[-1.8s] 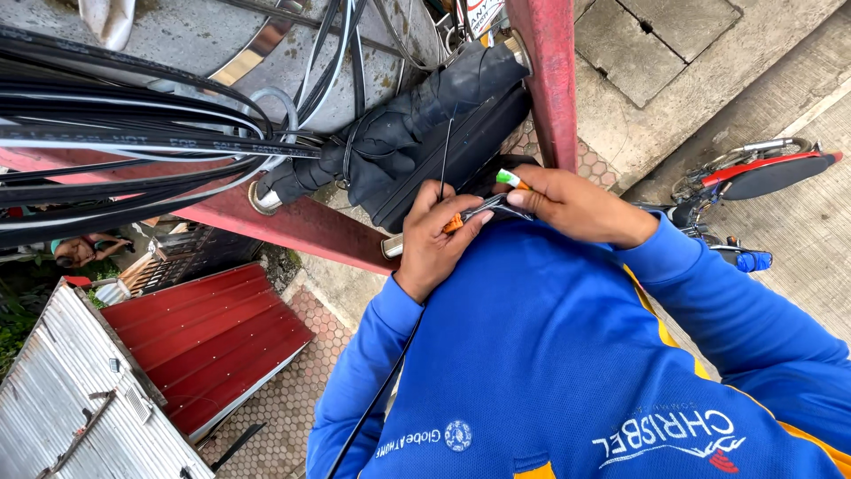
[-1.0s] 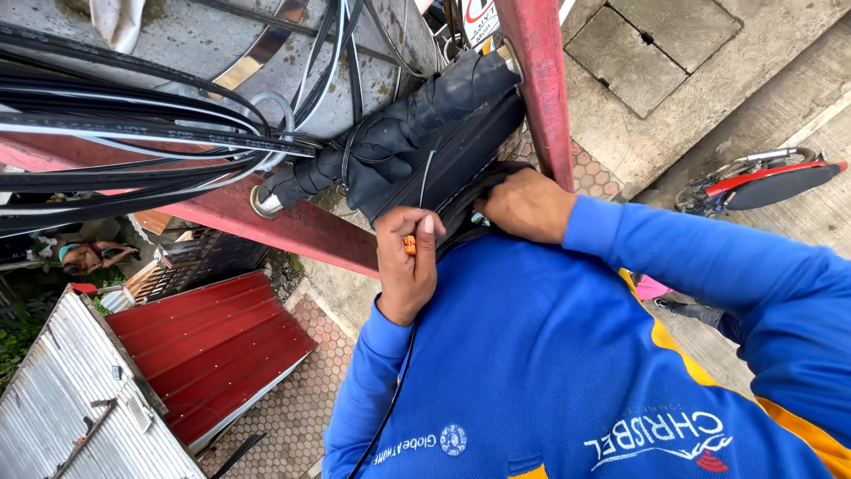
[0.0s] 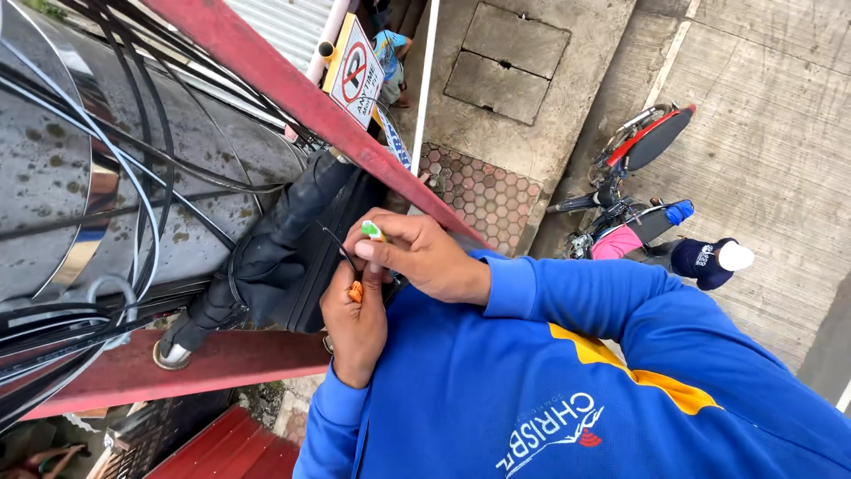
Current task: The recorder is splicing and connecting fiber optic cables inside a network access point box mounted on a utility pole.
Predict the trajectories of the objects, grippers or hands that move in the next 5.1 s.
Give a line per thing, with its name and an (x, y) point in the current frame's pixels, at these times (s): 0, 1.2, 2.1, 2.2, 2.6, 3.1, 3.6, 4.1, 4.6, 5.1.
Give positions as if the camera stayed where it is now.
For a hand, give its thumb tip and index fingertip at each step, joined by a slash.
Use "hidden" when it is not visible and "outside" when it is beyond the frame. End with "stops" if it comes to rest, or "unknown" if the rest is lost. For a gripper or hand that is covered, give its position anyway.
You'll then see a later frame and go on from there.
thin black fiber drop cable: (346, 253) (452, 311) (436, 346) (435, 346) (452, 329) (446, 328) (384, 382) (380, 379) (379, 379) (444, 327)
long orange fiber stripping guide: (356, 291) (322, 285) (358, 279) (352, 280) (318, 270) (330, 270) (336, 260) (326, 265) (323, 268) (313, 277)
green and white fiber connector: (372, 232) (422, 212) (368, 263) (371, 263) (367, 260) (361, 256) (355, 252) (344, 254) (340, 255) (334, 260)
small orange cable clip: hidden hidden (340, 239) (338, 240) (350, 240) (368, 240) (390, 234) (376, 232) (373, 228) (352, 239)
left hand: (375, 262)/(378, 255) (355, 258)/(352, 246) (326, 239)/(341, 232) (325, 240)/(338, 231) (340, 245)/(339, 233) (365, 252)/(355, 231) (384, 248)/(378, 234) (377, 247)/(371, 233) (373, 243)/(367, 230) (367, 249)/(357, 240)
right hand: (372, 238)/(352, 242) (410, 221)/(395, 204) (369, 294)/(357, 250) (373, 296)/(358, 244) (405, 260)/(392, 255) (406, 263)/(405, 244) (409, 255)/(413, 244) (413, 245)/(417, 236) (415, 239)/(419, 237) (398, 252)/(406, 240)

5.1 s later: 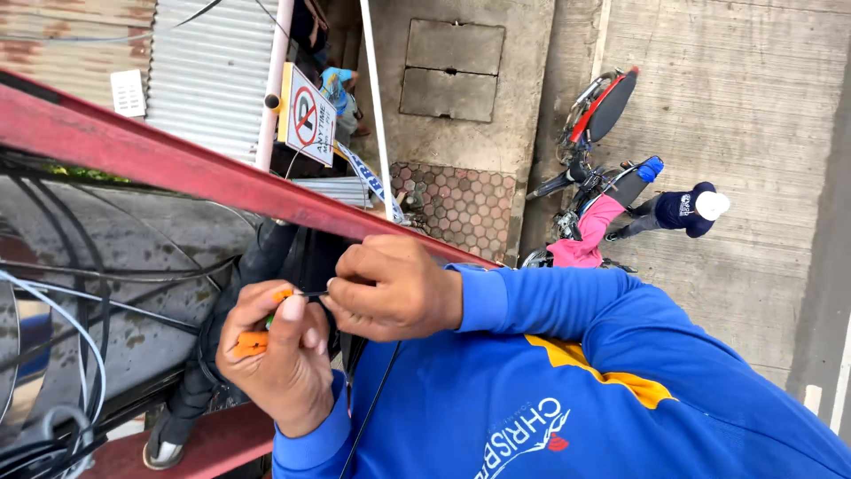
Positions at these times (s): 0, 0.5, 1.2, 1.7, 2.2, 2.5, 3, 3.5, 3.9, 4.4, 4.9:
thin black fiber drop cable: (394, 357) (404, 360) (401, 359) (399, 361) (397, 355) (398, 355) (400, 354) (397, 352) (401, 354) (415, 357) (411, 355)
long orange fiber stripping guide: (251, 343) (260, 351) (268, 355) (264, 354) (270, 339) (270, 346) (280, 345) (286, 347) (275, 331) (275, 337) (286, 324)
green and white fiber connector: (270, 321) (274, 326) (281, 334) (279, 334) (285, 323) (288, 326) (292, 330) (294, 329) hidden hidden hidden
small orange cable clip: (283, 295) (286, 301) (299, 298) (297, 302) (299, 294) (294, 297) (303, 294) (302, 295) (305, 291) (311, 323) (317, 310)
left hand: (301, 301)/(289, 295) (292, 304)/(283, 310) (300, 306)/(293, 301) (300, 306)/(295, 300) (301, 302)/(294, 302) (303, 302)/(293, 298) (311, 296)/(304, 296) (313, 295)/(303, 298) (307, 296)/(306, 286) (318, 323)/(308, 307) (337, 320)/(321, 304)
right hand: (333, 295)/(335, 284) (319, 324)/(317, 296) (324, 314)/(325, 300) (322, 322)/(324, 306) (322, 322)/(324, 302) (320, 318)/(324, 299) (325, 311)/(330, 298) (325, 316)/(335, 297) (333, 304)/(342, 300) (340, 312)/(346, 320) (348, 304)/(356, 314)

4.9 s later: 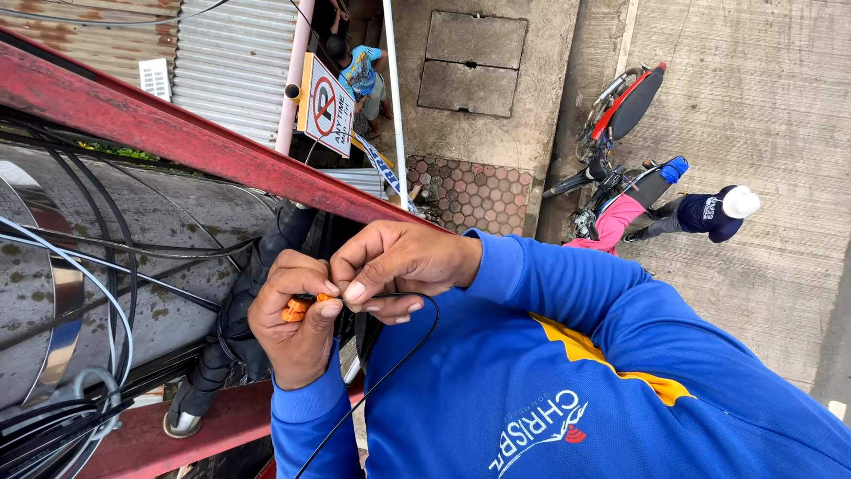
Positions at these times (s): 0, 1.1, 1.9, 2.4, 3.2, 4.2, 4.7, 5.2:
thin black fiber drop cable: (415, 347) (375, 384) (387, 376) (382, 381) (357, 420) (358, 427) stops
long orange fiber stripping guide: (294, 310) (321, 276) (342, 275) (342, 279) (260, 310) (239, 304) (241, 295) (261, 290)
small orange cable clip: (324, 298) (378, 191) (390, 183) (388, 178) (322, 261) stops
left hand: (344, 309)/(329, 293) (336, 295)/(306, 269) (342, 297)/(321, 270) (351, 293)/(322, 268) (295, 275)/(286, 252) (225, 290)/(245, 278) (232, 303)/(238, 284) (261, 312)/(256, 256)
right hand: (354, 294)/(362, 304) (357, 246)/(351, 236) (357, 255)/(355, 249) (359, 247)/(356, 246) (334, 273)/(324, 262) (341, 274)/(327, 265) (338, 274)/(323, 266) (335, 275)/(319, 265)

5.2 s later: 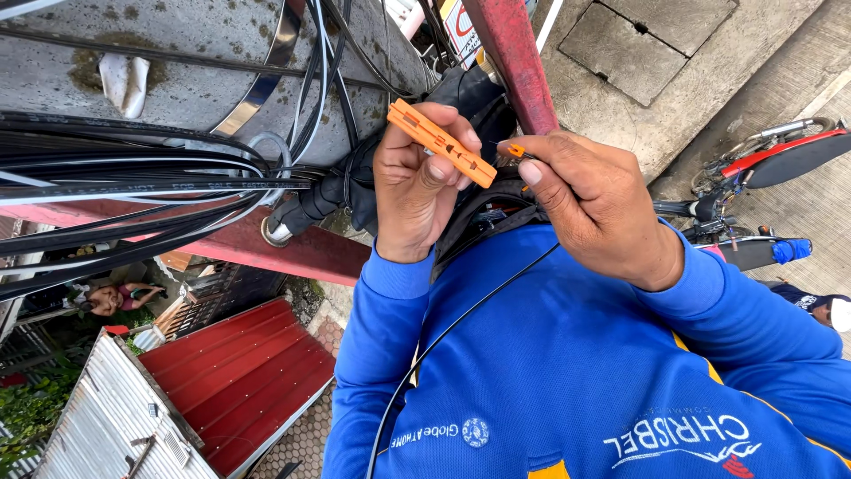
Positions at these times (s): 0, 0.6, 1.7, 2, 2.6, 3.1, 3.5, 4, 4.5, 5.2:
thin black fiber drop cable: (460, 318) (453, 319) (454, 318) (453, 321) (450, 323) (451, 320) (437, 321) (363, 374) (383, 392) (387, 404)
long orange fiber stripping guide: (441, 142) (427, 123) (448, 147) (470, 140) (478, 131) (471, 135) (456, 160) (453, 211) (469, 218) (445, 220)
green and white fiber connector: hidden (473, 169) (472, 172) (448, 159) (447, 166) hidden hidden hidden hidden hidden
small orange cable clip: (516, 150) (521, 145) (502, 147) (482, 147) hidden hidden hidden hidden hidden hidden
left hand: (437, 162)/(449, 108) (407, 132)/(440, 112) (443, 167)/(457, 130) (481, 160)/(474, 109) (484, 147)/(483, 105) (477, 143)/(491, 134) (453, 147)/(470, 148) (455, 210)/(447, 213) (473, 223)/(460, 219) (448, 224)/(438, 223)
right hand: (525, 165)/(511, 148) (536, 163)/(508, 140) (523, 170)/(532, 151) (505, 148)/(523, 132) (486, 153)/(504, 152) (482, 169)/(501, 166) (493, 175)/(506, 162) (495, 218)/(480, 215) (494, 203)/(473, 189) (505, 223)/(475, 197)

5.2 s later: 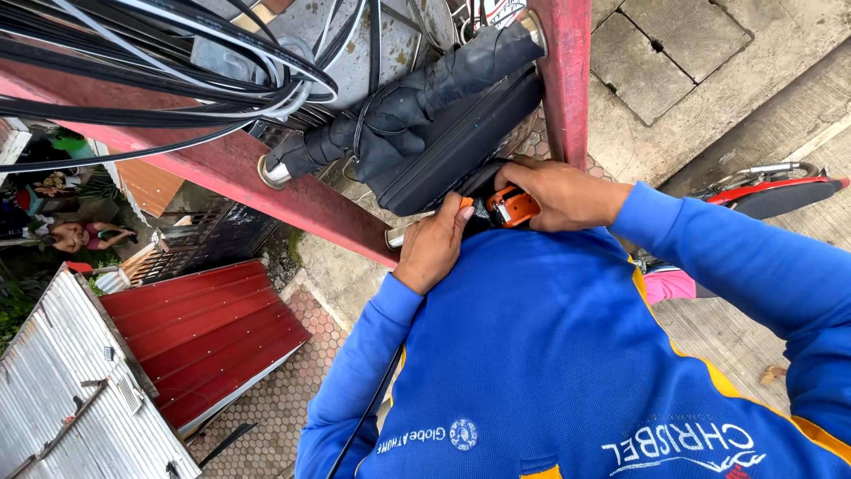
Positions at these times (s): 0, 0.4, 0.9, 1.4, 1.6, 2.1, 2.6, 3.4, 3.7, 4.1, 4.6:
thin black fiber drop cable: (382, 381) (386, 386) (395, 375) (384, 360) (400, 364) (410, 338) (421, 328) (433, 329) (427, 338) (387, 337) (385, 336)
long orange fiber stripping guide: (467, 204) (457, 205) (466, 200) (463, 201) (465, 212) (465, 215) (438, 165) (446, 152) (457, 147) (474, 188) hidden
green and white fiber connector: hidden hidden hidden hidden (432, 232) (427, 235) (401, 201) (413, 191) (428, 200) (420, 210) (467, 192)
orange fiber cleaver: (513, 206) (520, 200) (529, 227) (545, 241) (567, 259) (566, 243) (504, 242) (500, 222) (499, 215) (568, 174) (556, 183)
left hand: (470, 208)/(458, 206) (462, 211)/(453, 210) (469, 208)/(475, 210) (458, 209)/(473, 214) (469, 223)/(473, 214) (471, 222)/(473, 207) (453, 179)/(443, 158) (457, 156)/(446, 143) (470, 162)/(462, 145) (463, 180)/(466, 169) (527, 207)/(511, 203)
right hand: (528, 215)/(502, 184) (532, 235)/(501, 191) (563, 250)/(523, 189) (564, 247)/(568, 222) (603, 284)/(600, 253) (594, 225)/(583, 193) (467, 201)/(465, 187) (467, 206)/(488, 206) (467, 217)/(482, 208) (543, 118)/(546, 116) (481, 142)/(488, 136)

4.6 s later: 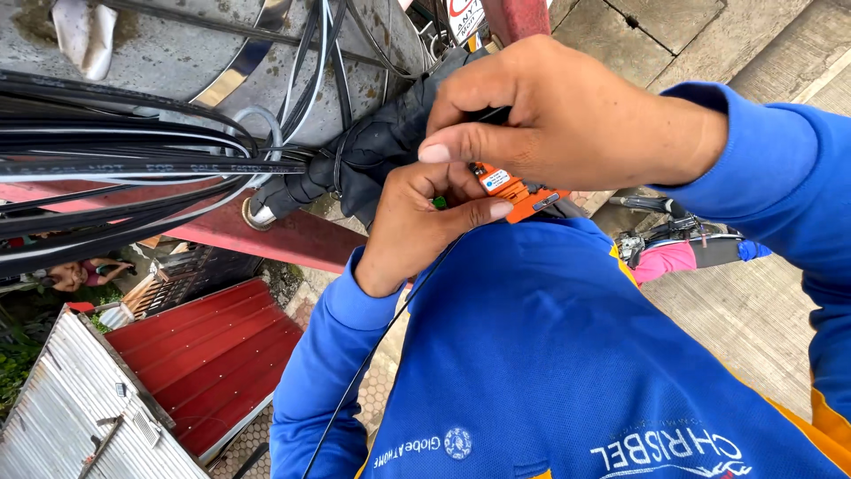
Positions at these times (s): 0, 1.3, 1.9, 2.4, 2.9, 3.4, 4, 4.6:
thin black fiber drop cable: (372, 354) (424, 344) (422, 348) (375, 396) (370, 365) (381, 354) stops
long orange fiber stripping guide: hidden hidden hidden hidden (445, 241) (365, 214) (356, 199) (359, 200)
orange fiber cleaver: (519, 190) (484, 270) (488, 275) (507, 233) (521, 204) (527, 218) (471, 205) (490, 207)
left hand: (501, 211)/(485, 209) (499, 242)/(482, 181) (491, 239)/(476, 189) (495, 221)/(480, 193) (453, 260)/(439, 262) (379, 215)/(370, 212) (367, 198)/(354, 200) (368, 198)/(362, 198)
right hand: (438, 158)/(447, 150) (386, 239)/(415, 218) (381, 257)/(408, 231) (396, 236)/(420, 217) (503, 126)/(497, 145) (514, 252)/(506, 196) (465, 213)/(471, 174) (485, 218)/(492, 186)

